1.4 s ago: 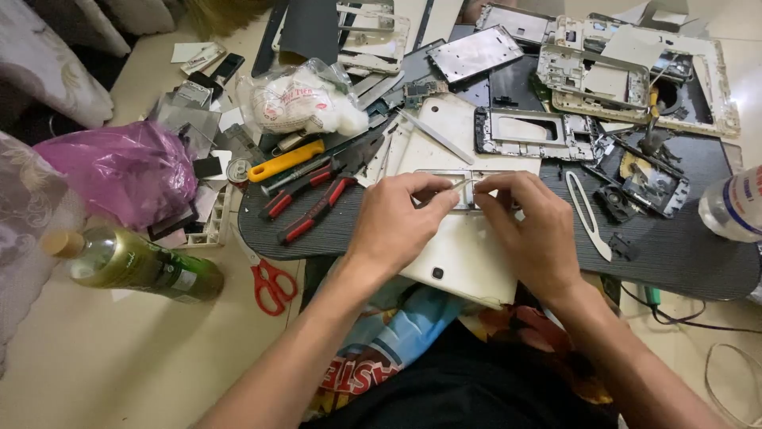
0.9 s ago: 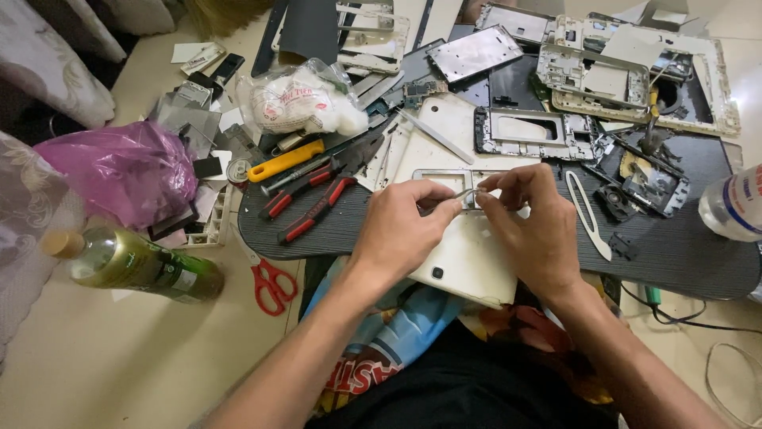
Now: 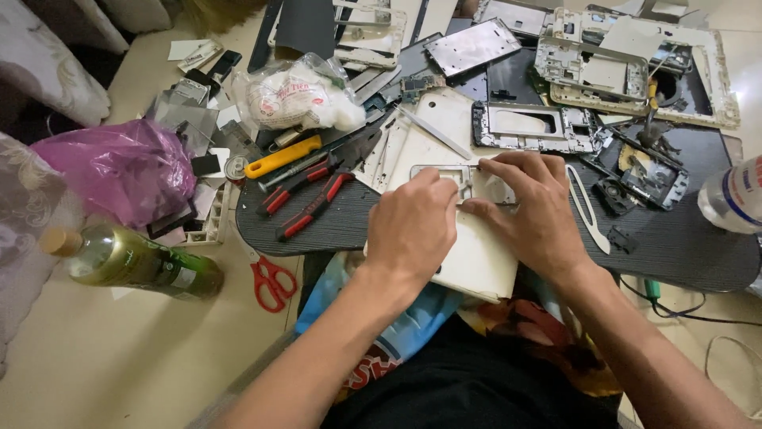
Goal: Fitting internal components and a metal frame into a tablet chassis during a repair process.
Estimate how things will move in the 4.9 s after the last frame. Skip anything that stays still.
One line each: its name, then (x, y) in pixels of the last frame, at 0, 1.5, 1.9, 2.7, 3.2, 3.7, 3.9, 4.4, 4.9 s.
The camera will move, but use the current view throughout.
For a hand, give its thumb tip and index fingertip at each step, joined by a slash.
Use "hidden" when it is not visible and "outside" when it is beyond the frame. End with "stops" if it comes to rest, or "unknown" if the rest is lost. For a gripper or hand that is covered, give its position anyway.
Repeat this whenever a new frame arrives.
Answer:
thin metal tweezers: (458, 191) (456, 205) (459, 200) (461, 198) (460, 191) (458, 196) (472, 202) (475, 200) (462, 180)
left hand: (447, 193)/(452, 199) (449, 214)/(450, 217) (450, 206)/(451, 207) (450, 210)/(447, 210) (450, 197)/(451, 204) (453, 203)/(454, 204) (466, 211)/(466, 209) (467, 207)/(468, 207) (453, 188)/(456, 192)
right hand: (467, 201)/(479, 162) (466, 206)/(479, 165) (466, 204)/(478, 164) (466, 202)/(478, 160) (466, 200)/(477, 161) (463, 205)/(486, 152) (475, 202)/(485, 188) (485, 194)/(488, 181) (464, 201)/(479, 162)

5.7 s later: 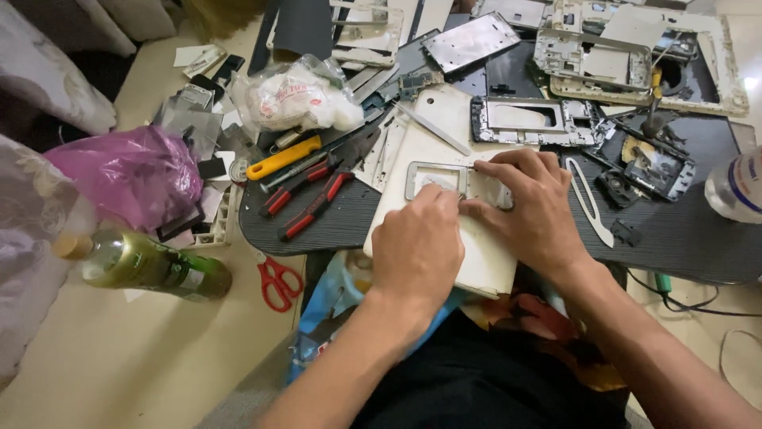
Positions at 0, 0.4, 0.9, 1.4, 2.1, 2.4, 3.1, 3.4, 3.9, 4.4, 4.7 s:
left hand: (438, 216)/(450, 212) (436, 206)/(445, 203) (435, 219)/(447, 217) (437, 211)/(449, 209) (444, 222)/(446, 218) stops

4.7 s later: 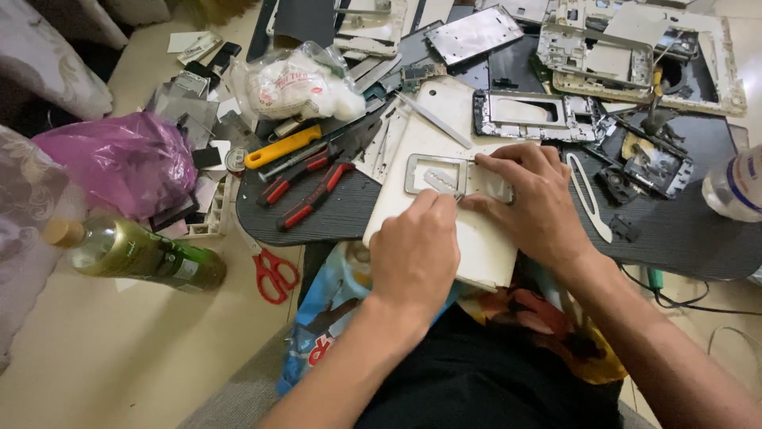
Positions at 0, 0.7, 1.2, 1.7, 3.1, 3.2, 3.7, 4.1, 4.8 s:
silver metal phone frame: (461, 178) (461, 182) (463, 181) (460, 180) (466, 165) stops
thin metal tweezers: (457, 198) (459, 191) (463, 181) (457, 191) (447, 187) (444, 187) (444, 186) (450, 153) (454, 156)
left hand: (441, 214)/(447, 215) (441, 206)/(446, 209) (446, 197)/(446, 202) (446, 205)/(444, 207) (454, 194)/(452, 197) (447, 188)/(450, 192) (449, 190)/(448, 193) (447, 155)/(446, 160) (454, 176)/(455, 183)
right hand: (462, 198)/(474, 155) (462, 202)/(473, 157) (465, 201)/(475, 156) (463, 200)/(472, 158) (476, 182)/(484, 179) (477, 180)/(488, 179) (468, 191)/(488, 167) (470, 178)/(491, 139) (470, 179)/(487, 137)

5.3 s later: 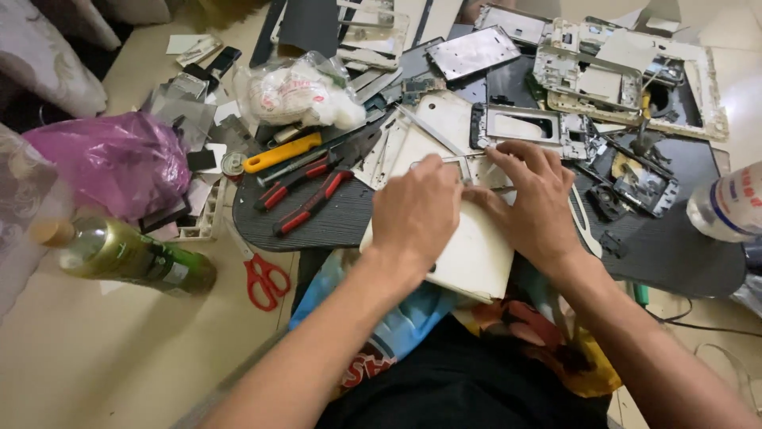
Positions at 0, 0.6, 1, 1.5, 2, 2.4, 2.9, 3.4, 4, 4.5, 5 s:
silver metal phone frame: (464, 172) (460, 169) (461, 169) (463, 175) (478, 158) (483, 157) (461, 188) stops
thin metal tweezers: (456, 167) (437, 164) (436, 173) (414, 145) (398, 147) (385, 148) stops
razor blade: (444, 188) (444, 188) (444, 188) (444, 188) (444, 188) (453, 190) (451, 174) (449, 171) (459, 173) (458, 173) (451, 172)
left hand: (450, 183)/(446, 189) (429, 165)/(425, 169) (432, 171)/(427, 181) (419, 146)/(411, 140) (400, 147)/(401, 142) (431, 193)/(440, 193) (437, 178)/(436, 180) (444, 176)/(444, 174) (446, 175)/(443, 181) stops
right hand: (465, 190)/(483, 148) (467, 187)/(483, 145) (470, 186)/(489, 146) (470, 200)/(481, 153) (485, 181)/(519, 138) (486, 182)/(521, 144) (472, 207)/(478, 172) (474, 206)/(479, 174) stops

